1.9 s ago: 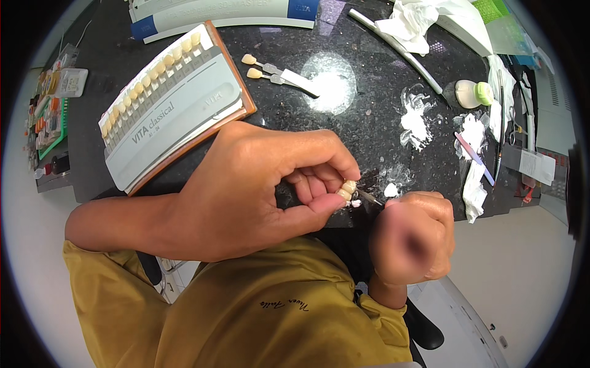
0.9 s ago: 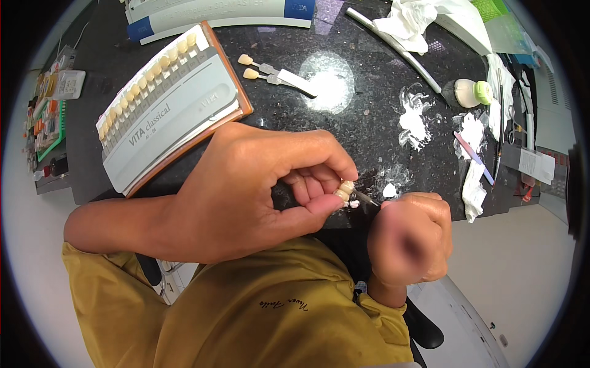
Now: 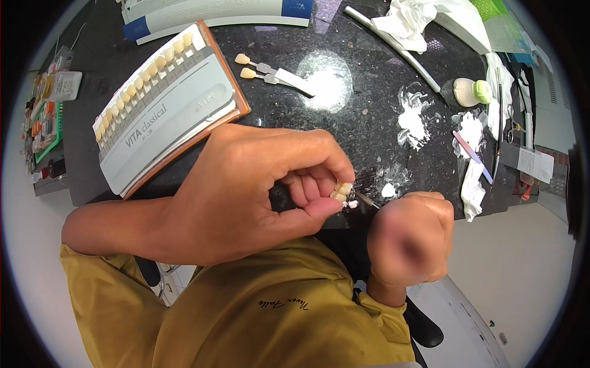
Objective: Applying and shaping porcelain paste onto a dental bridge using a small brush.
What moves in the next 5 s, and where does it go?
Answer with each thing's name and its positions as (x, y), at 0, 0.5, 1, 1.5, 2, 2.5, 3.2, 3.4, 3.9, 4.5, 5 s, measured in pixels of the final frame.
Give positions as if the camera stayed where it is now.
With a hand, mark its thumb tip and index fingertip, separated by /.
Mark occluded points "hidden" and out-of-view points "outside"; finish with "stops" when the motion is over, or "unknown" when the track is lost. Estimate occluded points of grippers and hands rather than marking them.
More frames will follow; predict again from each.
ivory dental bridge: (341, 191) (346, 191) (331, 181) (332, 179) (324, 177) (336, 176) (338, 181) stops
short black brush: (371, 202) (385, 209) hidden (516, 32) (517, 138) (433, 194) (364, 194) stops
left hand: (326, 200)/(340, 177) (328, 203)/(343, 176) (324, 188)/(335, 166) (324, 186)/(337, 166) (319, 183)/(331, 163) (323, 184)/(336, 161) (323, 186)/(338, 164) (325, 189)/(340, 163) stops
right hand: (370, 211)/(387, 208) (379, 215)/(401, 210) unknown

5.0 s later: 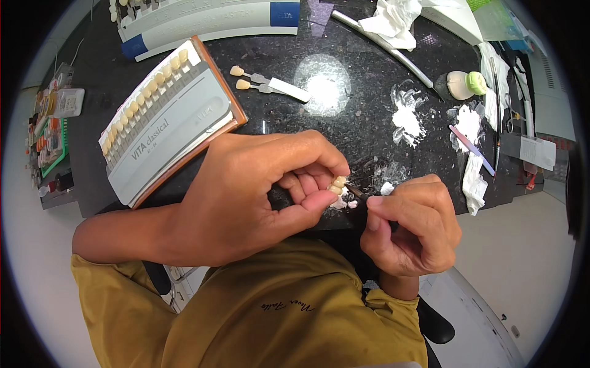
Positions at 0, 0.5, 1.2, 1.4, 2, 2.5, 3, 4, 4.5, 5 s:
ivory dental bridge: (338, 186) (319, 186) (437, 241) (442, 236) (449, 235) (455, 234) (440, 228) (348, 175) (345, 175) (347, 181)
short black brush: (362, 196) (487, 258) (491, 202) (490, 214) (466, 241) (516, 196) (483, 200) (379, 208) (372, 208) (381, 213)
small white tissue: (474, 187) (474, 187) (470, 184) (462, 199) (453, 229) (480, 188) (500, 144) (497, 157) stops
left hand: (322, 194)/(338, 168) (310, 192)/(326, 165) (428, 246)/(437, 220) (437, 243)/(443, 217) (438, 243)/(439, 226) (452, 240)/(458, 218) (434, 236)/(441, 211) (334, 178)/(351, 155) (326, 183)/(347, 156) (326, 186)/(346, 164)
right hand: (361, 204)/(377, 194) (473, 250)/(464, 248) (468, 197)/(479, 195) (462, 213)/(478, 210) (439, 239)/(459, 234) (495, 189)/(504, 183) (508, 167)/(508, 164) (386, 212)/(392, 201) (383, 212)/(387, 200) (386, 213)/(391, 204)

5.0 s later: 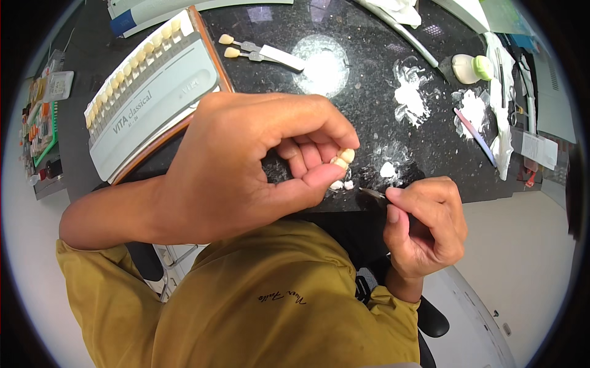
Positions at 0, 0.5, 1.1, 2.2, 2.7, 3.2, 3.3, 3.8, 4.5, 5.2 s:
short black brush: (380, 195) (370, 192) (373, 190) (373, 173) (371, 173) (373, 173) (369, 173) (411, 203) (388, 182) (417, 197)
right hand: (385, 196)/(391, 186) (382, 196)/(385, 183) (382, 195)/(386, 182) (377, 180)/(389, 167) (386, 177)/(390, 167) (380, 182)/(389, 169) (371, 182)/(384, 166) (376, 186)/(402, 174) (360, 180)/(389, 165) (384, 193)/(413, 181)

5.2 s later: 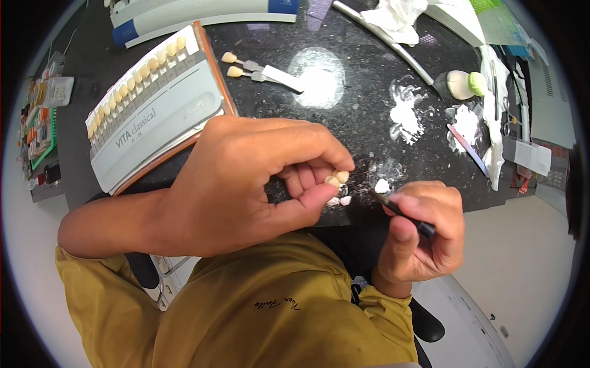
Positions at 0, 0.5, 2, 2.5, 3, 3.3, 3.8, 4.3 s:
ivory dental bridge: (337, 179) (309, 173) (202, 122) (395, 202) (416, 227) (410, 225) (401, 220) (336, 162)
short black brush: (404, 213) (518, 205) hidden (502, 220) (467, 216) (446, 232) (521, 214) (504, 199)
small white tissue: (494, 157) (494, 157) (501, 161) (455, 209) (416, 219) (407, 189) (460, 196) (490, 149)
left hand: (316, 181)/(340, 162) (298, 176)/(316, 151) (188, 138)/(185, 101) (387, 217)/(393, 187) (419, 240)/(414, 212) (417, 237)/(409, 215) (398, 232)/(399, 203) (325, 175)/(336, 141)
right hand: (372, 210)/(400, 198) (502, 203)/(507, 193) (507, 173)/(510, 168) (472, 204)/(490, 198) (420, 220)/(445, 206) (402, 229)/(429, 220) (498, 197)/(508, 189) (496, 199)/(517, 190)

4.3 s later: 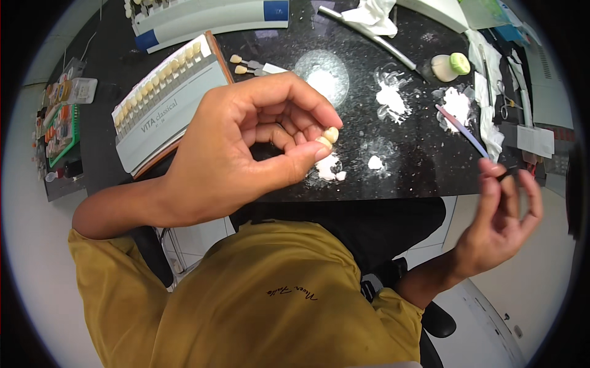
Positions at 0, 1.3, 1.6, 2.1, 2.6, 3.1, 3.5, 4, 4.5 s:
ivory dental bridge: (328, 138) (317, 168) (320, 169) (320, 169) (320, 169) (320, 169) (320, 169) (318, 168) (297, 166)
short black brush: (503, 175) (355, 191) (359, 185) (346, 175) (343, 175) (345, 174) (360, 172) (380, 170) (364, 127)
left hand: (319, 149)/(328, 121) (301, 173)/(316, 149) (303, 175)/(318, 150) (302, 174)/(317, 150) (301, 175)/(316, 151) (302, 174)/(318, 149) (302, 176)/(318, 150) (302, 174)/(317, 149) (288, 170)/(300, 148)
right hand: (494, 175)/(516, 165) (363, 194)/(365, 180) (362, 190)/(371, 178) (350, 181)/(354, 166) stops

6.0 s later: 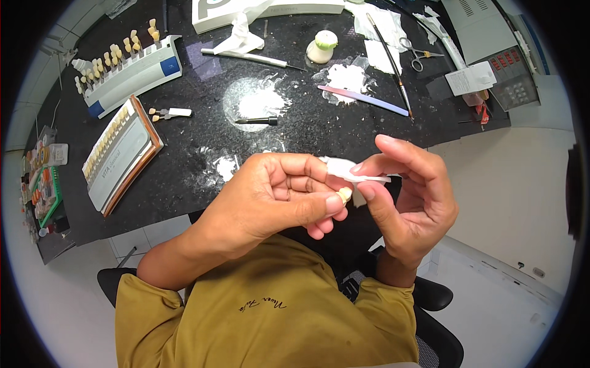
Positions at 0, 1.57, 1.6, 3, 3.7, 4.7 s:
ivory dental bridge: (344, 195) (339, 195) (339, 196) (332, 191) (212, 157) (221, 165)
short black brush: (257, 121) (257, 121) (257, 121) (257, 121) (257, 121) outside
small white tissue: (355, 173) (344, 160) (344, 160) (358, 169) (430, 103) (430, 103)
left hand: (339, 195)/(342, 187) (336, 202)/(341, 180) (336, 203)/(341, 181) (327, 193)/(331, 180) (213, 163)/(211, 141) (217, 171)/(223, 150)
right hand: (361, 174)/(380, 139) (357, 181)/(374, 150) (358, 179)/(375, 150) (376, 165)/(394, 154) (336, 117)/(335, 99) outside

